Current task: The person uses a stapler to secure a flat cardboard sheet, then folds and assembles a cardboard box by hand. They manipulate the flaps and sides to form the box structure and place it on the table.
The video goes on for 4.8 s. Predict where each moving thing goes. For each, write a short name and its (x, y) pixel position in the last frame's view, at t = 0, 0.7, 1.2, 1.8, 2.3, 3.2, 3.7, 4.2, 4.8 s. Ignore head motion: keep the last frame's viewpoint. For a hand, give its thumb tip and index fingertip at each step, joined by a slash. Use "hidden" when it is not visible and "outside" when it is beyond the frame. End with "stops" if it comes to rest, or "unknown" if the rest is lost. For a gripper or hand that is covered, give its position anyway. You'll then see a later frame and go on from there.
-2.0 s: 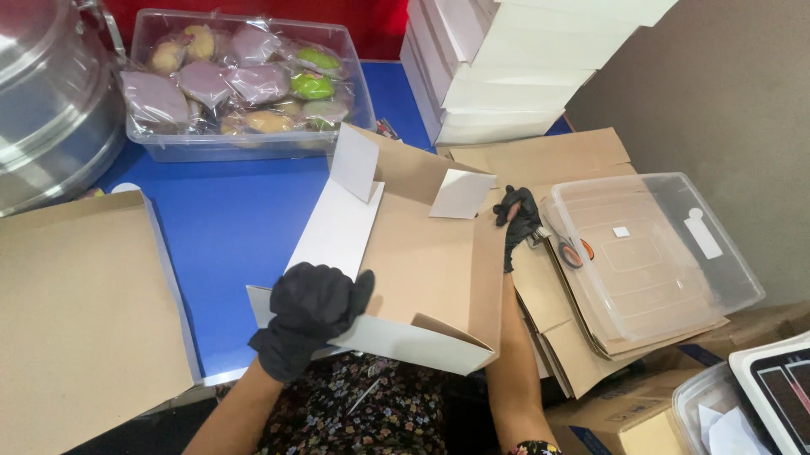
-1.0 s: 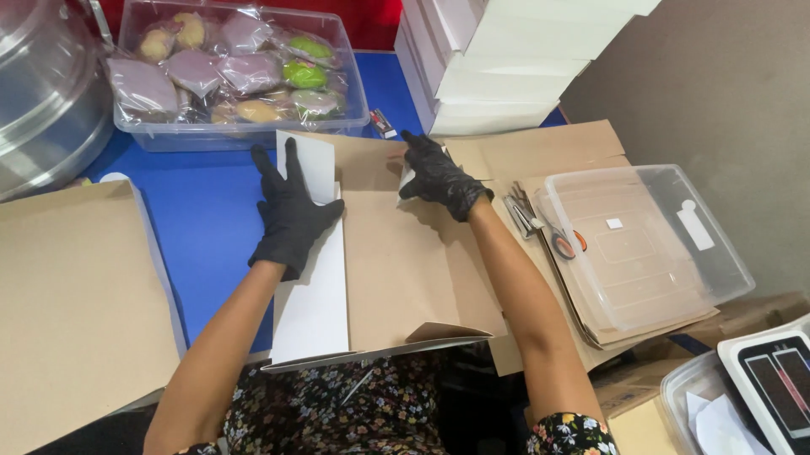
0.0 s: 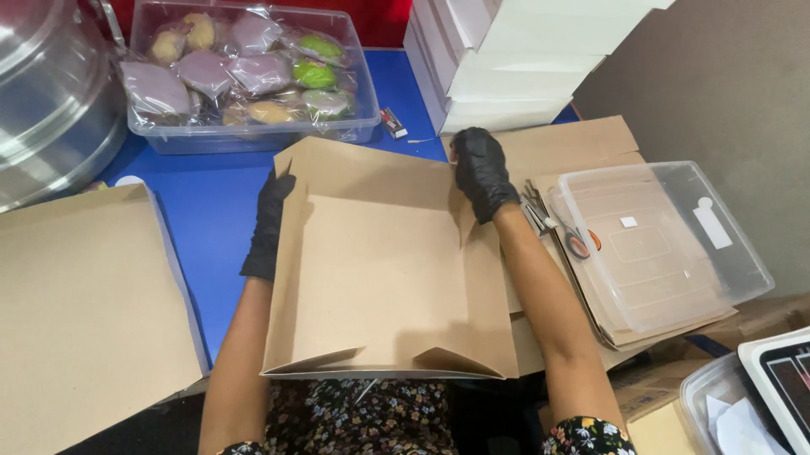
white and brown folding cardboard box: (383, 263) (384, 281) (390, 279) (391, 280) (387, 277) (399, 276) (389, 287) (390, 258) (376, 265)
left hand: (300, 167)/(283, 150) (319, 196)/(244, 131) (315, 211)/(266, 135) (314, 203)/(314, 185) (300, 190)/(295, 189) (343, 180)/(338, 162) (389, 148)/(391, 123) (321, 193)/(270, 135) (306, 203)/(285, 119)
right hand: (457, 157)/(450, 159) (306, 165)/(300, 155) (340, 112)/(322, 123) (324, 142)/(311, 140) (349, 151)/(331, 134) (414, 175)/(414, 159) (413, 152)/(414, 146) (442, 161)/(445, 152) (440, 175)/(435, 170)

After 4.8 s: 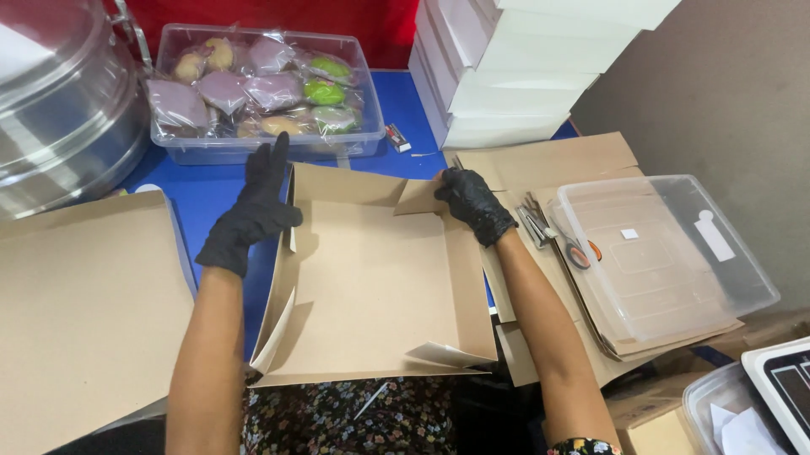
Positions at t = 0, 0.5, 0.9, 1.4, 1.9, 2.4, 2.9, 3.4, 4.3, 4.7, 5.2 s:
white and brown folding cardboard box: (373, 276) (374, 275) (374, 282) (375, 280) (378, 281) (388, 283) (396, 291) (386, 283) (391, 272) (385, 256) (387, 258)
left hand: (307, 215)/(289, 136) (300, 224)/(319, 153) (312, 183)/(302, 157) (296, 169)/(290, 160) (321, 165)/(317, 158) (321, 170)/(321, 165) (328, 170)/(330, 166) (306, 164)/(302, 160) (301, 158)/(300, 158) stops
right hand: (438, 190)/(433, 185) (437, 193)/(432, 184) (432, 194)/(435, 187) (436, 184)/(446, 175) (402, 179)/(398, 162) (332, 225)/(324, 214) (326, 193)/(324, 176) (332, 171)/(331, 162) (314, 245)/(308, 235) (355, 384)/(332, 351) (389, 315)/(364, 293)

